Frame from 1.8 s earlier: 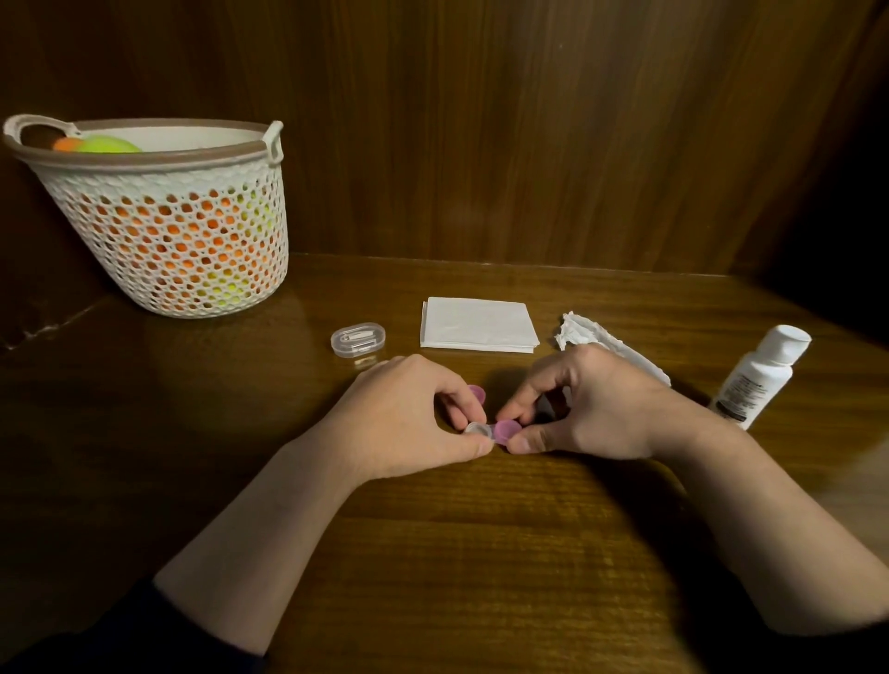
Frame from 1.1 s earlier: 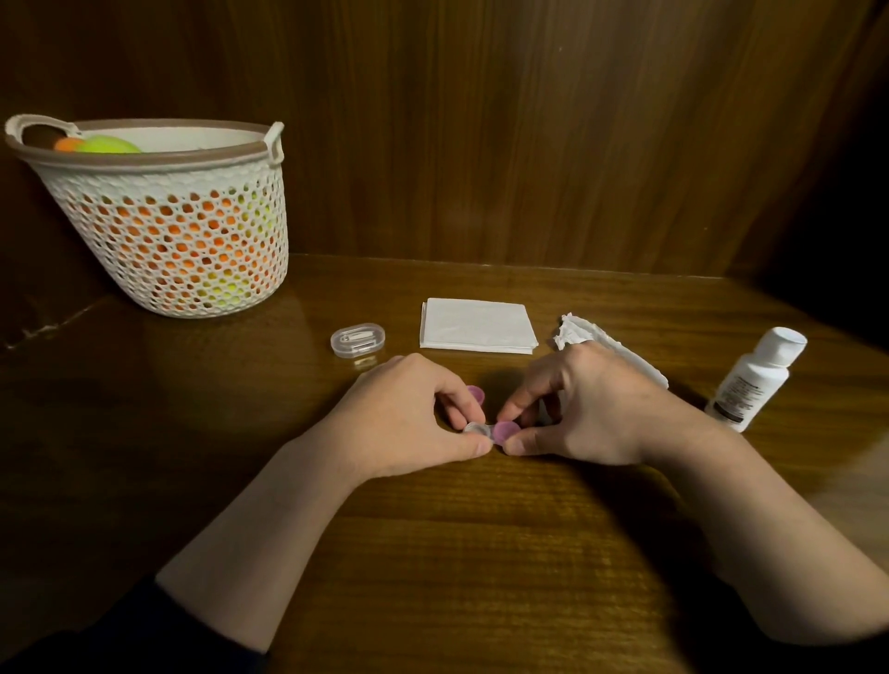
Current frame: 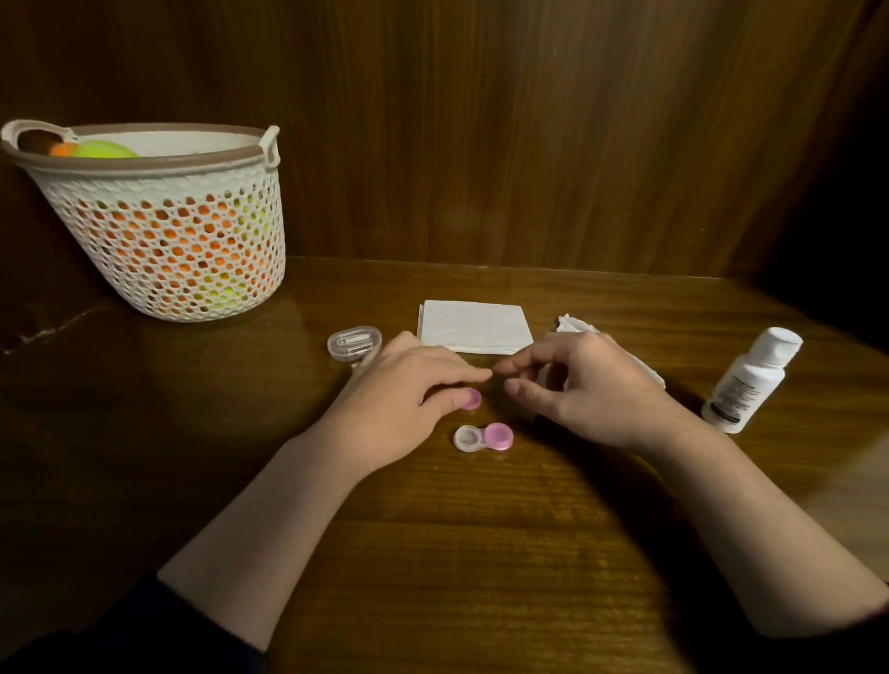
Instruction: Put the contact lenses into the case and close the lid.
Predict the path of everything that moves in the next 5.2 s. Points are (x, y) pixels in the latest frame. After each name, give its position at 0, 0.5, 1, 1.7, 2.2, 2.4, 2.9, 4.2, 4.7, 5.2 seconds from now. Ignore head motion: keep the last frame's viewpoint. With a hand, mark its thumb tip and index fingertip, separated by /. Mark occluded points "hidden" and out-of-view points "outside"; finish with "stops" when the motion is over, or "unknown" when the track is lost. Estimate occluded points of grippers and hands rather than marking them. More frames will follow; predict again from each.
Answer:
pink lens case cap: (471, 399) (467, 374) (476, 390) (468, 432) stops
left hand: (470, 391)/(491, 367) (472, 364)/(466, 327) (474, 361)/(472, 335) (446, 355)/(451, 371) (451, 360)/(455, 376) (457, 379)/(461, 383) (491, 440)/(476, 418) (499, 442)/(467, 421) (495, 438)/(469, 426) (472, 446)/(489, 407)
right hand: (507, 382)/(493, 369) (494, 396)/(477, 341) (475, 411)/(471, 382) (469, 450)/(460, 422) (470, 454)/(456, 420) (484, 461)/(463, 408) (495, 451)/(485, 424) (494, 453)/(482, 391) stops

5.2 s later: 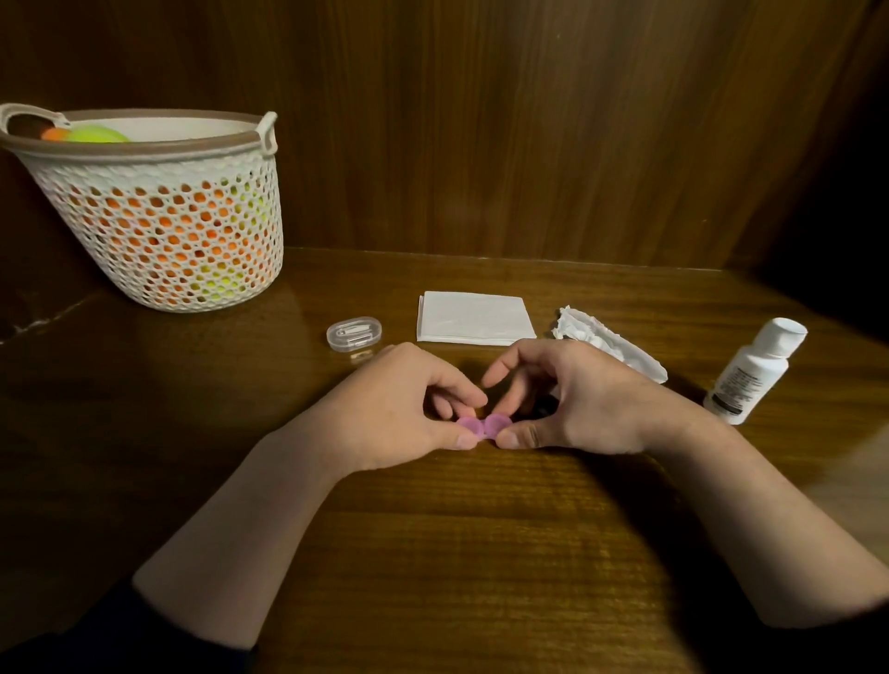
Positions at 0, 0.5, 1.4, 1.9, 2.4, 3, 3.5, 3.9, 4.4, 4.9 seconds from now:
white contact lens case base: (483, 431) (484, 430) (483, 425) (483, 425) (482, 426) (482, 422) (460, 417) stops
pink lens case cap: (469, 427) (469, 423) (468, 419) (468, 419) (467, 418) (468, 415) (445, 414) stops
pink lens case cap: (497, 425) (498, 424) (497, 421) (497, 419) (496, 422) (496, 419) (474, 414) stops
clear hinged plastic box: (354, 333) (354, 333) (354, 333) (354, 333) (354, 333) (354, 333) (360, 325) (418, 344) (456, 359) (460, 350)
left hand: (473, 437)/(490, 398) (486, 434)/(470, 413) (484, 428)/(474, 412) (482, 429)/(485, 408) (480, 426)/(476, 414) (481, 414)/(474, 407) (384, 354)/(382, 308) (416, 355)/(432, 309) (459, 371)/(470, 331) (455, 371)/(458, 326)
right hand: (497, 445)/(484, 386) (494, 444)/(483, 380) (493, 440)/(487, 385) (498, 439)/(489, 385) (493, 440)/(486, 388) (494, 435)/(485, 394) (468, 425)/(463, 411) (478, 380)/(468, 347) (478, 369)/(466, 341) (485, 352)/(464, 340)

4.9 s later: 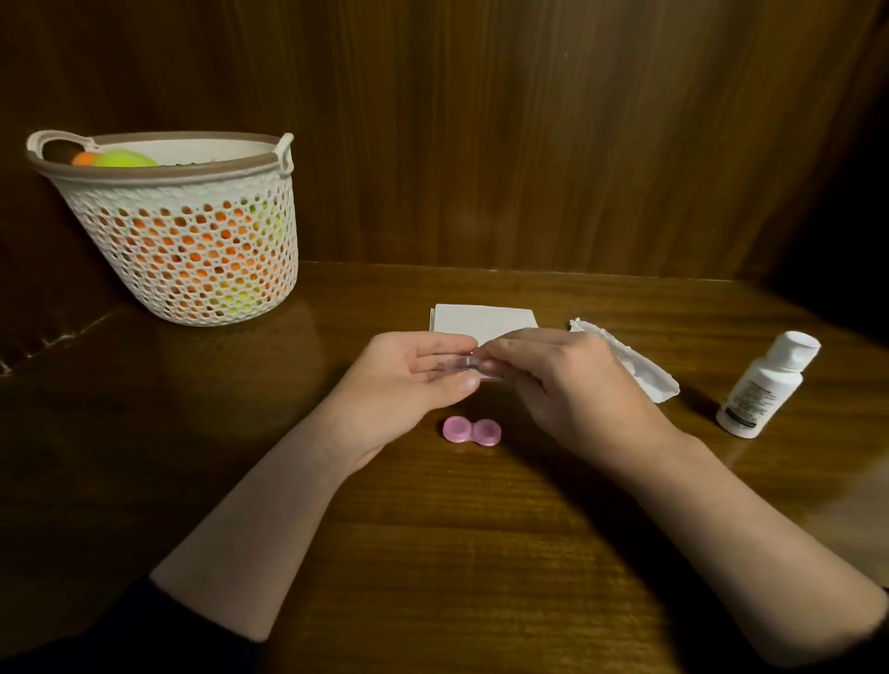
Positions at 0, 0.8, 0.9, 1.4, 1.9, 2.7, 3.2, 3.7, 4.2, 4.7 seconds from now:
white contact lens case base: (471, 434) (471, 434) (471, 434) (487, 398) (484, 383) (491, 382) (490, 368) (491, 374) (488, 368) (489, 407)
pink lens case cap: (457, 428) (457, 428) (457, 428) (472, 393) (469, 380) (476, 379) (475, 365) (475, 370) (473, 365) (475, 405)
pink lens case cap: (486, 432) (486, 432) (486, 432) (501, 397) (500, 379) (506, 381) (505, 367) (506, 373) (503, 367) (503, 406)
clear hinged plastic box: (472, 364) (473, 370) (452, 364) (446, 369) (473, 376) (491, 377) (490, 365) (491, 371) (488, 367) (489, 405)
left hand: (467, 384)/(469, 339) (473, 397)/(465, 323) (456, 393)/(444, 318) (453, 398)/(441, 322) (476, 410)/(472, 326) (486, 408)/(474, 316) (481, 380)/(480, 339) (474, 384)/(482, 357) (476, 381)/(479, 357) (480, 418)/(488, 372)
right hand: (497, 366)/(476, 353) (525, 342)/(531, 328) (493, 397)/(497, 378) (498, 410)/(493, 391) (501, 389)/(483, 367) (491, 414)/(494, 309) (500, 389)/(499, 353) (501, 394)/(503, 367) (501, 388)/(496, 354) (497, 426)/(490, 388)

